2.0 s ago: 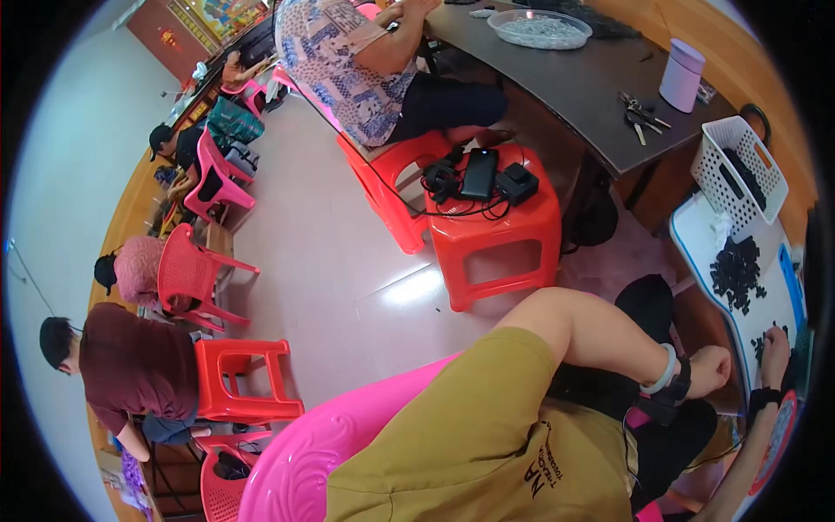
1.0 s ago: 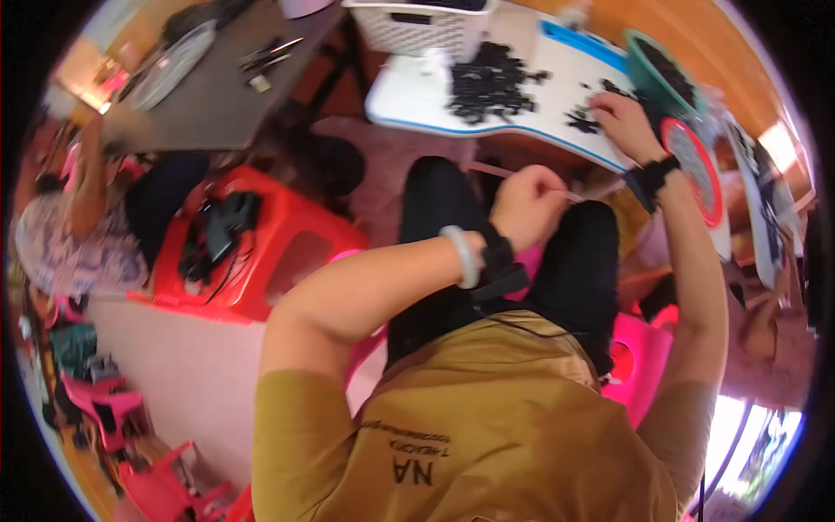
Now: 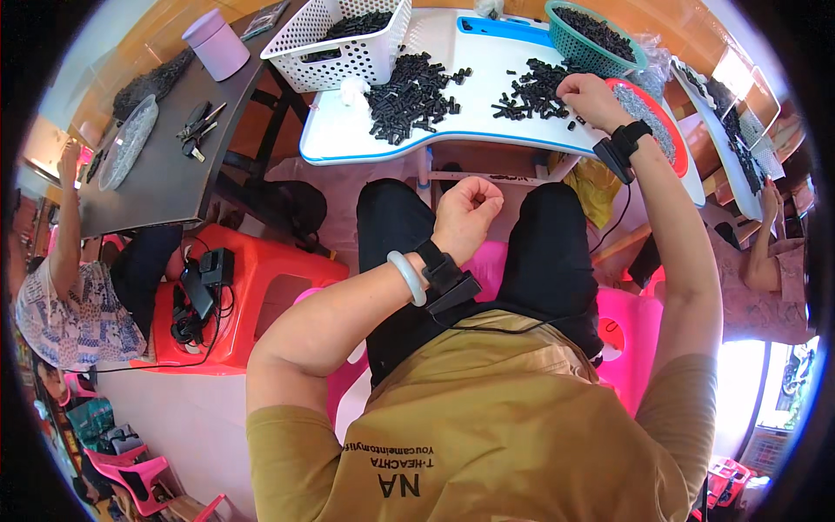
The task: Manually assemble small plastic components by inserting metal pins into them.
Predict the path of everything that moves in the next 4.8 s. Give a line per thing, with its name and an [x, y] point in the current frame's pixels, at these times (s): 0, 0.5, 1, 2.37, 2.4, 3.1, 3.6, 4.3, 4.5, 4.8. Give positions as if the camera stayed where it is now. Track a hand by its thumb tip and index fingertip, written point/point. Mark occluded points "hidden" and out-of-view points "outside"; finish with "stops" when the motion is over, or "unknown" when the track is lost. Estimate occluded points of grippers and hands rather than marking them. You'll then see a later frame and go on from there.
right hand: [565, 100]/[561, 98] [557, 114]/[556, 110] [537, 113]/[533, 111] [576, 244]/[580, 225] [576, 245]/[581, 226] [580, 204]/[564, 202] [571, 196]/[555, 202] [517, 191]/[511, 185] [511, 192]/[506, 188] [497, 201]/[495, 193]

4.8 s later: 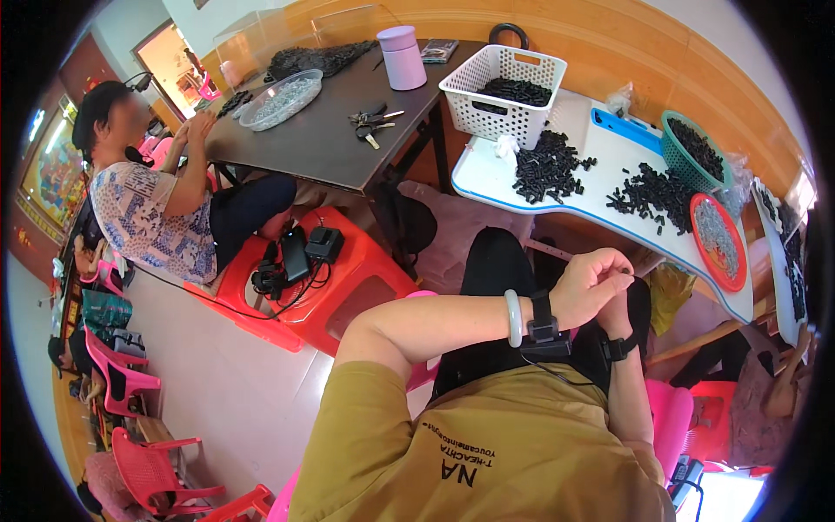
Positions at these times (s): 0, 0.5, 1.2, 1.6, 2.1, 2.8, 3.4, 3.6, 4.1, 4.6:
left hand: [625, 282]/[626, 277] [624, 285]/[622, 279] [624, 281]/[620, 274] [629, 288]/[624, 278] [623, 278]/[622, 273] [622, 277]/[618, 270] [619, 276]/[617, 268] [619, 275]/[616, 267] [618, 273]/[614, 265] [613, 269]/[610, 265]
right hand: [588, 276]/[588, 269] [575, 282]/[579, 266] [569, 288]/[579, 265] [569, 290]/[575, 271] [595, 277]/[595, 266] [634, 209]/[636, 204] [636, 208]/[638, 208] stops

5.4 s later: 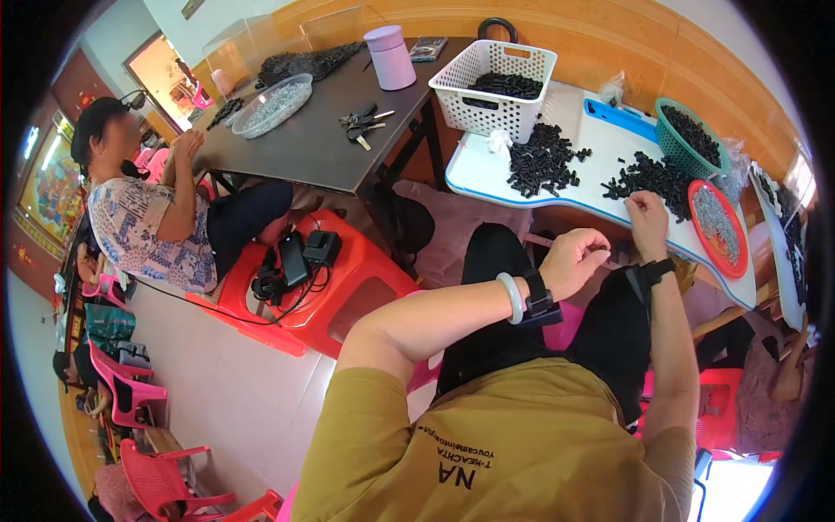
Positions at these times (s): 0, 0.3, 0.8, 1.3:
left hand: [604, 257]/[604, 254] [593, 241]/[599, 235] [556, 202]/[561, 197] [503, 195]/[508, 190]
right hand: [630, 202]/[633, 202] [623, 174]/[625, 168] [528, 124]/[531, 99] [522, 101]/[539, 85]

